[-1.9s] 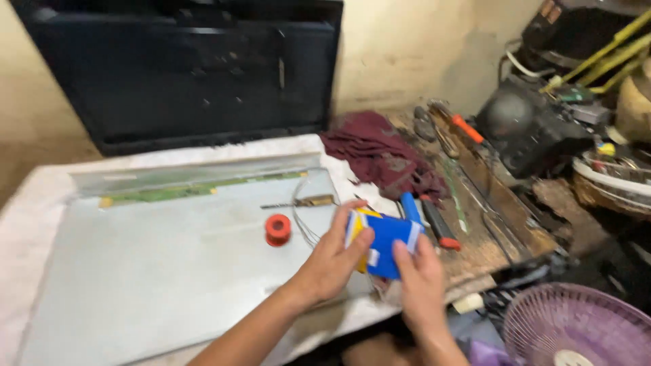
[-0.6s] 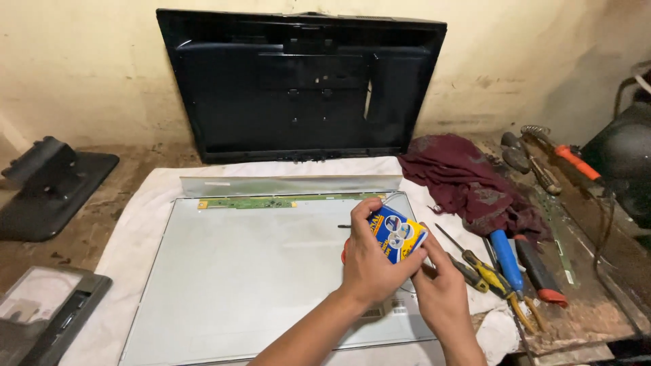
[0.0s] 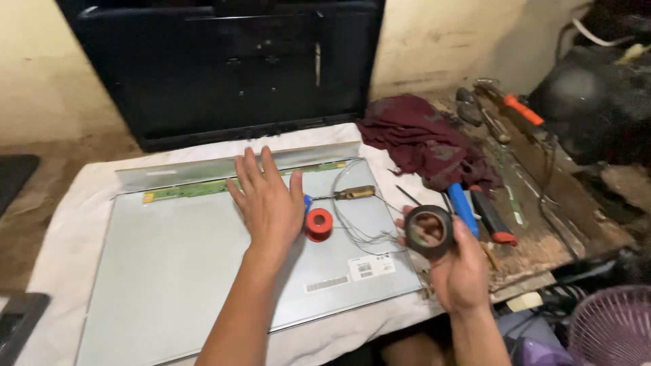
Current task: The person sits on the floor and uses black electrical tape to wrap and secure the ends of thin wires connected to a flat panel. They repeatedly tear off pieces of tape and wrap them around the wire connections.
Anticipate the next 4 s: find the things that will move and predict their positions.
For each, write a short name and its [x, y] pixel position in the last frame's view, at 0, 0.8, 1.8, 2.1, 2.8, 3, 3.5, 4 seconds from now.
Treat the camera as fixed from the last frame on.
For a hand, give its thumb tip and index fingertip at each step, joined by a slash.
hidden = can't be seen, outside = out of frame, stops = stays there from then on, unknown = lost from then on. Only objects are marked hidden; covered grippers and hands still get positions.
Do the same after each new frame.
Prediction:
blue and yellow tape box: [306, 203] [285, 210] stops
black electrical tape roll: [428, 231] [405, 230] [402, 245] [397, 240] [396, 252] [400, 253] [386, 243] [382, 247]
left hand: [295, 173]/[266, 150] [415, 246]/[407, 213] [398, 228]/[406, 233] [393, 224]/[397, 236] [398, 238]/[401, 253] [391, 226]/[401, 276] [386, 209]/[374, 240] [388, 209]/[382, 243]
right hand: [457, 221]/[419, 213] [418, 256]/[438, 214] [433, 242]/[428, 239] [433, 240]/[427, 235] [435, 245]/[429, 227] [417, 256]/[421, 230] [392, 260]/[409, 243] [409, 241]/[405, 235]

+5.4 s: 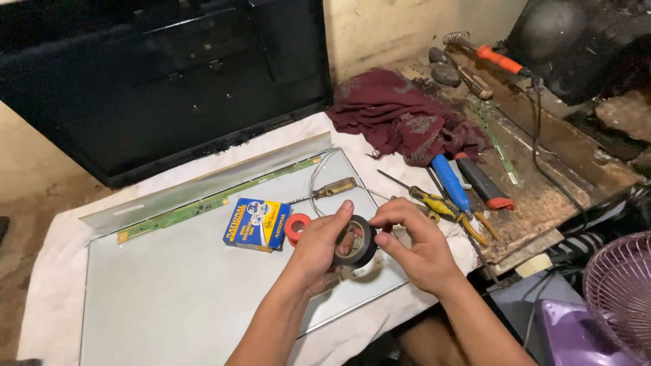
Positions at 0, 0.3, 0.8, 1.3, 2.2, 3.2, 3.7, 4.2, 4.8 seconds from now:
black electrical tape roll: [354, 241] [366, 226] [348, 213] [367, 231] [348, 218] [364, 223] [383, 221] [227, 226] [201, 262]
short strip of black tape: hidden hidden [377, 223] [387, 227] [379, 231] [386, 239] [410, 256] [443, 247] [392, 218]
thin grey wires: [315, 205] [315, 205] [315, 205] [315, 205] [315, 205] [315, 205] [315, 205] [315, 205] [373, 226]
left hand: [350, 204]/[365, 237] [352, 211]/[354, 204] [366, 225]/[350, 219] [381, 247]/[366, 232] [370, 240]/[351, 237] [377, 244]/[365, 237] [395, 250]/[384, 246] [245, 243]/[232, 244] [366, 237]/[361, 227]
right hand: [378, 234]/[377, 222] [394, 214]/[389, 217] [390, 219]/[388, 226] [384, 222]/[391, 207] [386, 234]/[384, 227] [385, 238]/[392, 246] [420, 258]/[422, 270] [440, 228]/[432, 226] [386, 228]/[385, 212]

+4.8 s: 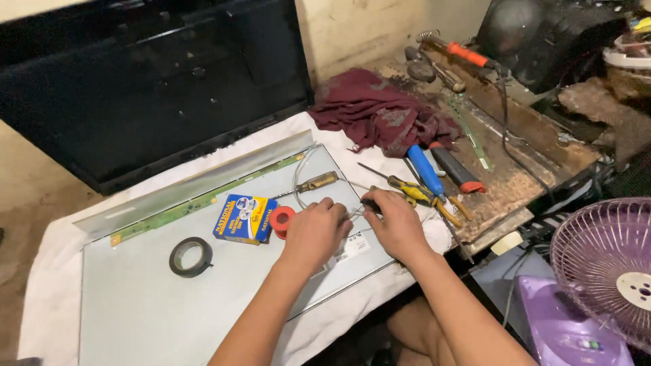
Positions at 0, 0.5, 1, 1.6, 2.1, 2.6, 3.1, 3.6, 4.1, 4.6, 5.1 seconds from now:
short strip of black tape: [371, 205] [390, 194] [404, 214] [367, 212] [365, 222] [366, 226] [352, 220] [352, 221] [353, 225] [351, 219] [345, 214]
thin grey wires: [351, 211] [351, 208] [354, 207] [349, 198] [339, 198] [338, 196] [335, 195] [336, 197] [339, 196] [320, 201] [318, 202]
left hand: [346, 224]/[342, 215] [344, 209]/[345, 208] [339, 210]/[340, 211] [348, 214]/[352, 213] [351, 215]/[355, 211] [351, 214]/[354, 207] [344, 213]/[347, 213] [343, 212]/[346, 211] [346, 213]/[346, 212] [342, 204]/[339, 233] [337, 212]/[341, 226]
right hand: [366, 215]/[364, 200] [380, 197]/[382, 186] [387, 209]/[396, 199] [369, 214]/[365, 207] [364, 215]/[365, 212] [358, 209]/[360, 214] [365, 208]/[367, 202] [358, 209]/[352, 208] [355, 211]/[354, 211] [352, 207]/[351, 206] [350, 210]/[346, 211]

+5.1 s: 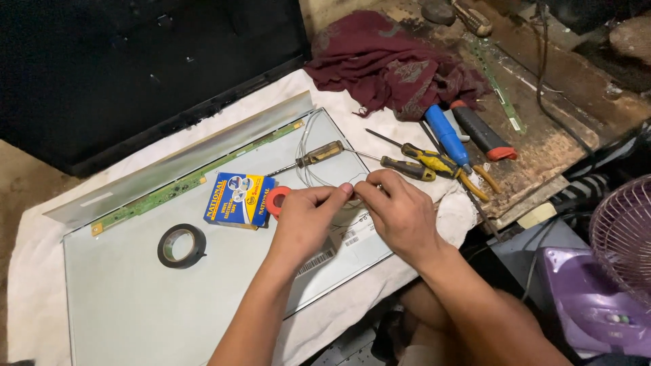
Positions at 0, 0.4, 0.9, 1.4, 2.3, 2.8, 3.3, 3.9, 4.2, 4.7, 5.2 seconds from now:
short strip of black tape: [356, 193] [357, 185] [362, 196] [361, 207] [361, 195] [364, 196] [362, 197] [360, 198] [359, 195] [354, 185] [366, 185]
left hand: [346, 191]/[352, 206] [350, 193]/[353, 188] [352, 196]/[361, 194] [354, 191]/[358, 192] [357, 196]/[358, 193] [359, 199]/[357, 194] [354, 205]/[355, 200] [354, 202]/[354, 199] [354, 189]/[340, 209] [352, 197]/[353, 191] [354, 205]/[360, 198]
right hand: [362, 189]/[357, 191] [362, 191]/[368, 183] [367, 189]/[363, 185] [366, 194]/[355, 197] [365, 194]/[366, 188] [365, 197]/[369, 194] [363, 200]/[366, 199] [364, 197]/[365, 194] [365, 191]/[369, 188] [363, 193]/[365, 193] [368, 191]/[367, 186]

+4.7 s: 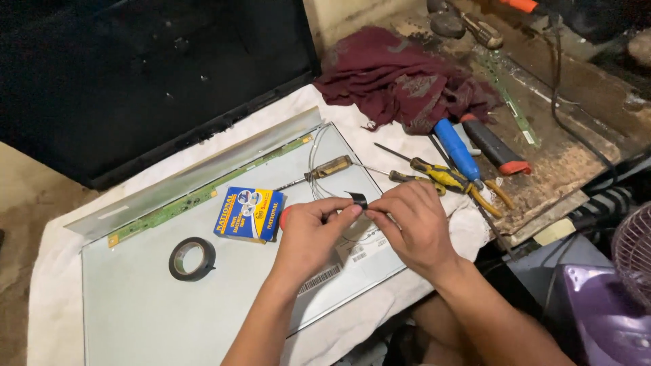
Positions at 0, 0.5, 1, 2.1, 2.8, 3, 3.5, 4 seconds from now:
short strip of black tape: [359, 200] [372, 201] [363, 218] [373, 214] [368, 215] [368, 215] [371, 215] [369, 220]
thin grey wires: [325, 191] [326, 193] [334, 195] [329, 193] [334, 193] [336, 193] stops
left hand: [357, 212]/[359, 206] [360, 220]/[366, 213] [354, 209]/[364, 210] [365, 218]/[366, 210] [363, 221]/[367, 219] [362, 222]/[366, 219] [365, 219]/[369, 211] [363, 221]/[364, 219]
right hand: [368, 210]/[370, 209] [374, 206]/[373, 202] [370, 217]/[366, 214] [377, 211]/[378, 212] [373, 213]/[374, 224] [372, 213]/[374, 223] [378, 211]/[379, 220] [372, 223]/[375, 219]

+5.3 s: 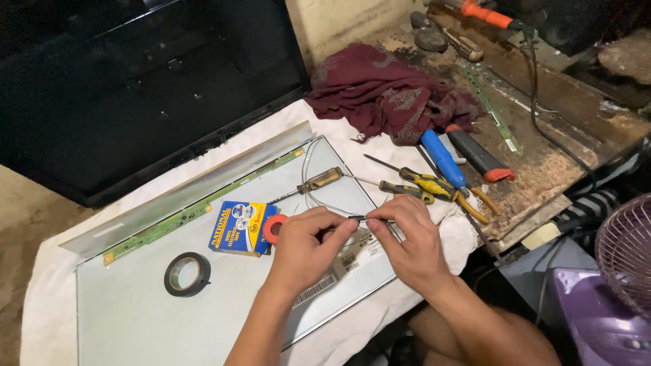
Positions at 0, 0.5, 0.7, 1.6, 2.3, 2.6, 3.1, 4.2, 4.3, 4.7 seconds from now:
short strip of black tape: [357, 218] [357, 216] [359, 214] [350, 231] [361, 220] [361, 222] [363, 231] [357, 217] [359, 215] [362, 225]
left hand: [354, 220]/[350, 232] [351, 231]/[358, 226] [349, 232]/[357, 223] [343, 217]/[352, 220] [355, 226]/[353, 218] [357, 227]/[357, 223] [355, 229]/[357, 232] [360, 228]/[348, 227] [360, 229]/[353, 221] [359, 228]/[361, 222]
right hand: [371, 221]/[368, 218] [362, 224]/[360, 214] [366, 223]/[365, 209] [353, 228]/[352, 230] [363, 221]/[367, 218] [367, 219]/[366, 222] [366, 220]/[365, 232] [368, 222]/[370, 230] [369, 223]/[372, 231] [365, 230]/[362, 218]

